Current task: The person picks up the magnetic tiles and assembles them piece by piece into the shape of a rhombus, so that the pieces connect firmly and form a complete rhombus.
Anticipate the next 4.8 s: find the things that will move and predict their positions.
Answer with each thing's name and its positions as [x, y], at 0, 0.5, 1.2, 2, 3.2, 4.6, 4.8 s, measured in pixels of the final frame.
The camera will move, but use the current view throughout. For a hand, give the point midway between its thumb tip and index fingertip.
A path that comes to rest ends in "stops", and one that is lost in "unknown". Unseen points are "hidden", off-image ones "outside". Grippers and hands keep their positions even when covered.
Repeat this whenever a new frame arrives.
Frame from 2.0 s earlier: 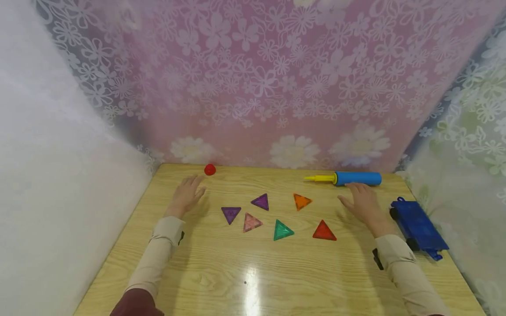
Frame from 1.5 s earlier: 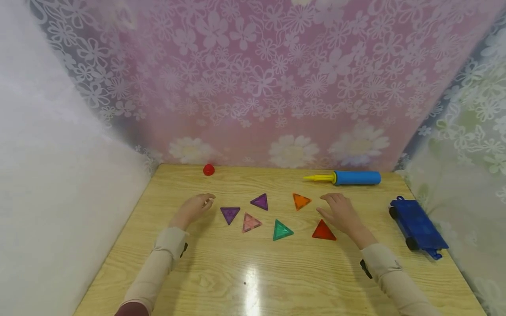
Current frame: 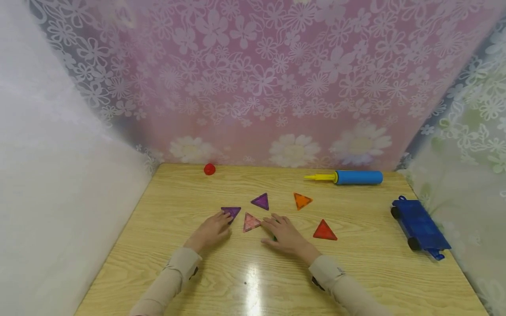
purple triangular magnetic tile: [231, 212] [231, 212] [230, 222] [229, 228] [230, 228] [237, 232] [237, 233]
pink triangular magnetic tile: [251, 222] [251, 222] [251, 229] [252, 233] [252, 235] stops
left hand: [237, 223] [236, 224] [234, 235] [231, 229] [234, 230] [243, 233] [243, 234]
right hand: [267, 231] [263, 231] [265, 237] [261, 233] [251, 232] stops

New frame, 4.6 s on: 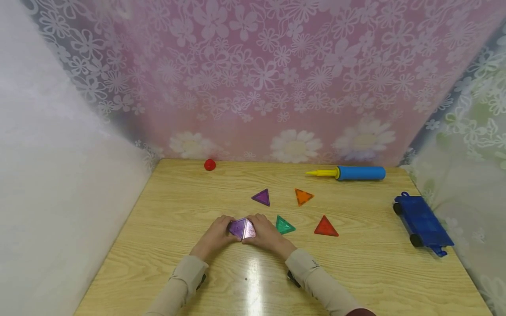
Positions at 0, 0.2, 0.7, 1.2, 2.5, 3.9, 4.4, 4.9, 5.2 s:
purple triangular magnetic tile: [263, 197] [263, 197] [263, 197] [263, 197] [263, 197] [258, 205] [256, 209] stops
right hand: [249, 229] [251, 229] [250, 230] [247, 231] [257, 218] [261, 222] [260, 227] [263, 211] [264, 208]

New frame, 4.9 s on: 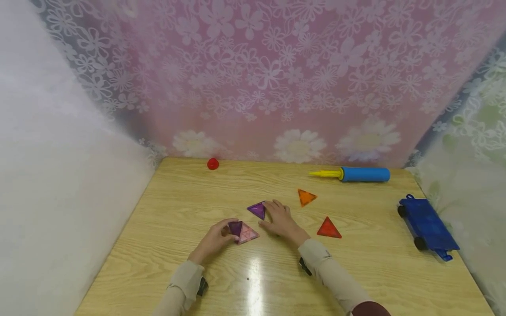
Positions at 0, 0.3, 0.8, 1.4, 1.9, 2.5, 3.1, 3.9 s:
purple triangular magnetic tile: [259, 210] [258, 210] [258, 211] [260, 215] [261, 215] [260, 220] [257, 221] [252, 220]
right hand: [266, 211] [266, 208] [265, 210] [265, 215] [266, 215] [268, 216] [264, 218] [258, 219]

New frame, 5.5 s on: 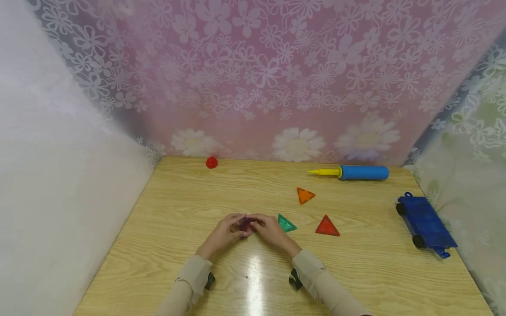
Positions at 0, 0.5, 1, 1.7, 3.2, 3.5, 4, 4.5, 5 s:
purple triangular magnetic tile: [243, 225] [243, 226] [243, 226] [233, 219] stops
pink triangular magnetic tile: [248, 229] [250, 230] [252, 227] [242, 221] [240, 218] stops
purple triangular magnetic tile: [249, 220] [248, 220] [250, 220] [240, 214] stops
green triangular magnetic tile: [285, 225] [285, 225] [285, 225] [284, 225] [267, 236] stops
left hand: [252, 223] [253, 223] [254, 225] [244, 218] [242, 215] [242, 215] [246, 210] [268, 231] [271, 241]
right hand: [254, 219] [255, 218] [265, 216] [288, 223] [277, 240] [276, 240] [298, 226] [327, 221] [330, 226]

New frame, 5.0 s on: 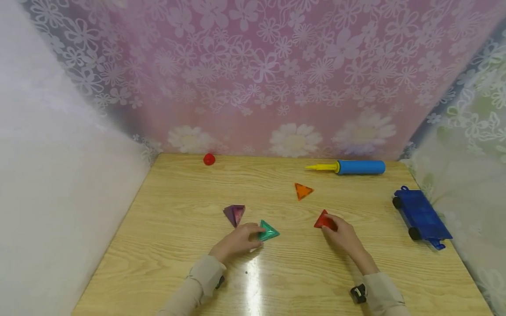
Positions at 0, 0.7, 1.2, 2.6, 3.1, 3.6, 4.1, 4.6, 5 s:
red triangular magnetic tile: [326, 222] [315, 229] [304, 233] [301, 232] [292, 233] [284, 233] stops
left hand: [270, 237] [270, 238] [268, 241] [272, 230] stops
right hand: [328, 221] [319, 229] [308, 233] [300, 231] [292, 231] [284, 232] stops

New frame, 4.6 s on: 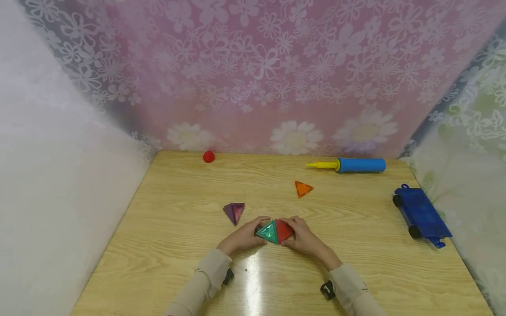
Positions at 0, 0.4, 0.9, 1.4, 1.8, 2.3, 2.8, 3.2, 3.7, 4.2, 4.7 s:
orange triangular magnetic tile: [303, 189] [303, 189] [303, 189] [303, 189] [303, 189] [303, 189] [303, 189] [301, 196] [301, 204] stops
right hand: [285, 230] [286, 229] [285, 231] [284, 232] [287, 225] [299, 206] [301, 203] [301, 210] [301, 221] [306, 211] [308, 208]

